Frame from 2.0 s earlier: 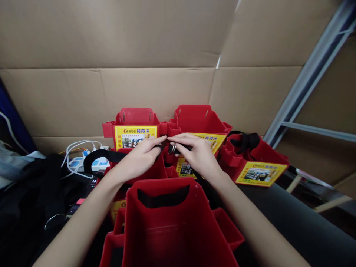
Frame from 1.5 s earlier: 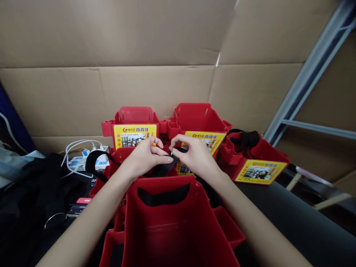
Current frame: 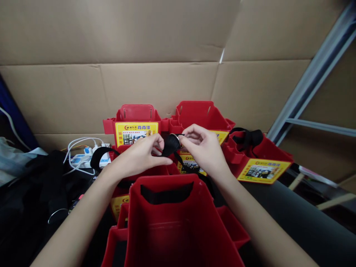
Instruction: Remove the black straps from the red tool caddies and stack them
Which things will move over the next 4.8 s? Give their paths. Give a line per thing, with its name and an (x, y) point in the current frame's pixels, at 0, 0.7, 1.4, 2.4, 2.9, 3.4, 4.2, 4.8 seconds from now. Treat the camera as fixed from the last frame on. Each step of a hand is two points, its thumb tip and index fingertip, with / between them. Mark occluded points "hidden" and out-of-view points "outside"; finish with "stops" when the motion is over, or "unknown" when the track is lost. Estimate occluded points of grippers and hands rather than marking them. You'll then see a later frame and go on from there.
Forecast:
black strap with metal rings: (171, 145) (178, 141) (174, 146) (170, 156) (168, 156) (168, 154) (175, 144) (174, 150)
left hand: (170, 161)/(164, 151) (157, 151)/(167, 138) (173, 140)/(168, 141) (164, 155)/(178, 149) (164, 155)/(179, 147) (164, 155)/(177, 155) (161, 153)/(177, 147) (160, 155)/(174, 148)
right hand: (179, 137)/(184, 138) (182, 133)/(190, 136) (176, 138)/(185, 143) (173, 152)/(169, 152) (171, 152)/(167, 150) (171, 151)/(170, 149) (193, 131)/(193, 130) (184, 145)/(176, 125)

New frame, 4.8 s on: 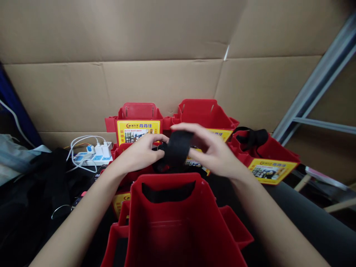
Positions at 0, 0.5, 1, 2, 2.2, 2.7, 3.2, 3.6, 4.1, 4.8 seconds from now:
black strap with metal rings: (176, 148) (176, 152) (177, 147) (172, 151) (170, 150) (171, 151) (171, 145) (168, 151) (170, 156) (169, 147)
left hand: (162, 153)/(176, 147) (160, 150)/(178, 140) (159, 152)/(177, 145) (158, 152)/(179, 142) (161, 154)/(181, 140) (168, 159)/(190, 143) (166, 141)/(155, 144) (159, 146)/(158, 143) (171, 148)/(167, 148) (151, 135)/(146, 139)
right hand: (186, 143)/(178, 122) (184, 151)/(173, 148) (199, 154)/(187, 155) (177, 155)/(177, 148) (179, 150)/(179, 149) (170, 153)/(165, 144) (175, 145)/(168, 136) (178, 147)/(174, 142) (168, 150)/(174, 145) (185, 142)/(185, 142)

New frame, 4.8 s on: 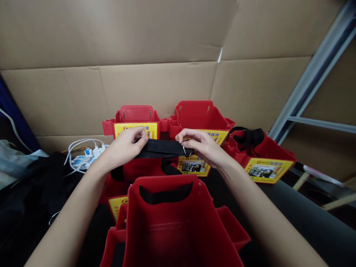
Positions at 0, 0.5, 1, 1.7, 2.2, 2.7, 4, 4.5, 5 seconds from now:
red tool caddy with yellow label: (174, 225) (174, 225) (174, 225) (174, 225) (174, 225) (174, 225) (174, 245) (177, 244) (177, 244)
black strap with metal rings: (166, 148) (169, 151) (161, 147) (166, 139) (176, 221) (168, 205) (173, 203) (180, 196) (173, 206)
left hand: (148, 138)/(143, 142) (164, 147)/(161, 149) (145, 143)/(144, 144) (145, 136)/(141, 142) (176, 218)/(177, 220) (108, 176)/(109, 194) (134, 167)/(132, 176) (127, 150)/(125, 157) (148, 258)/outside
right hand: (182, 144)/(181, 143) (182, 139)/(174, 140) (175, 146)/(168, 142) (191, 136)/(185, 136) (187, 203)/(185, 214) (209, 161)/(208, 180) (215, 263)/outside (216, 205)/(222, 211) (195, 242)/(184, 248)

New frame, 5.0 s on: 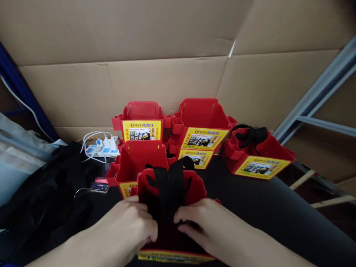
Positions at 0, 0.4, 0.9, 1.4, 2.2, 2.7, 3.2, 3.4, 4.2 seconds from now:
red tool caddy with yellow label: (170, 217) (170, 217) (170, 217) (180, 216) (282, 181) (253, 171) stops
black strap with metal rings: (170, 193) (169, 193) (167, 194) (179, 191) (278, 159) (266, 151) stops
red tool caddy with yellow label: (139, 166) (139, 166) (139, 166) (139, 166) (139, 166) (139, 166) (139, 166) (139, 166) (146, 170)
left hand: (150, 225)/(150, 237) (145, 210)/(140, 212) (153, 196)/(152, 202) (146, 236)/(149, 212) (203, 238)/(209, 217) (180, 231)/(191, 218) (161, 220)/(170, 220) (163, 218)/(171, 220) (119, 161)/(123, 160)
right hand: (184, 219)/(176, 222) (199, 224)/(192, 237) (182, 203)/(177, 199) (211, 252)/(196, 238) (309, 205)/(303, 199) (250, 201)/(244, 189) (174, 202)/(163, 198) (174, 202)/(163, 198) (175, 203)/(173, 177)

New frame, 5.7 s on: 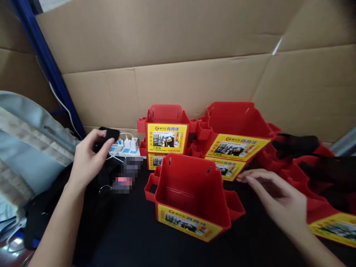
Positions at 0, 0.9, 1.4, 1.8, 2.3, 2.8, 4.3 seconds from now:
red tool caddy with yellow label: (191, 198) (191, 198) (191, 198) (191, 198) (191, 198) (191, 198) (178, 200)
black strap with metal rings: (108, 136) (215, 116) (187, 126) (217, 202) (237, 121) (230, 143) (226, 184)
left hand: (113, 139)/(110, 137) (115, 121)/(116, 132) (41, 111)/(58, 111) (121, 115)/(124, 101) (158, 141)/(156, 141) (164, 154)/(158, 157) (177, 166)/(177, 166)

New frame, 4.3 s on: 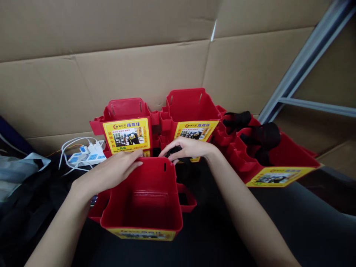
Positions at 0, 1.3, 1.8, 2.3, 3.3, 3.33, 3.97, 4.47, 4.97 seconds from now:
red tool caddy with yellow label: (144, 199) (148, 205) (147, 206) (151, 201) (151, 204) (151, 204) (154, 207) (158, 207) (151, 218)
black strap with metal rings: (186, 169) (178, 168) (157, 182) (158, 180) (160, 176) (159, 176) (129, 177) (116, 157) (124, 164)
left hand: (141, 163)/(143, 162) (165, 172)/(154, 174) (154, 195)/(141, 202) unknown
right hand: (169, 159)/(160, 158) (169, 160)/(163, 160) (170, 168)/(162, 168) (174, 166)/(168, 167) (184, 173)/(168, 158) (179, 174)/(163, 157) (168, 170)/(151, 157) (170, 170)/(167, 165) (153, 193)/(150, 198)

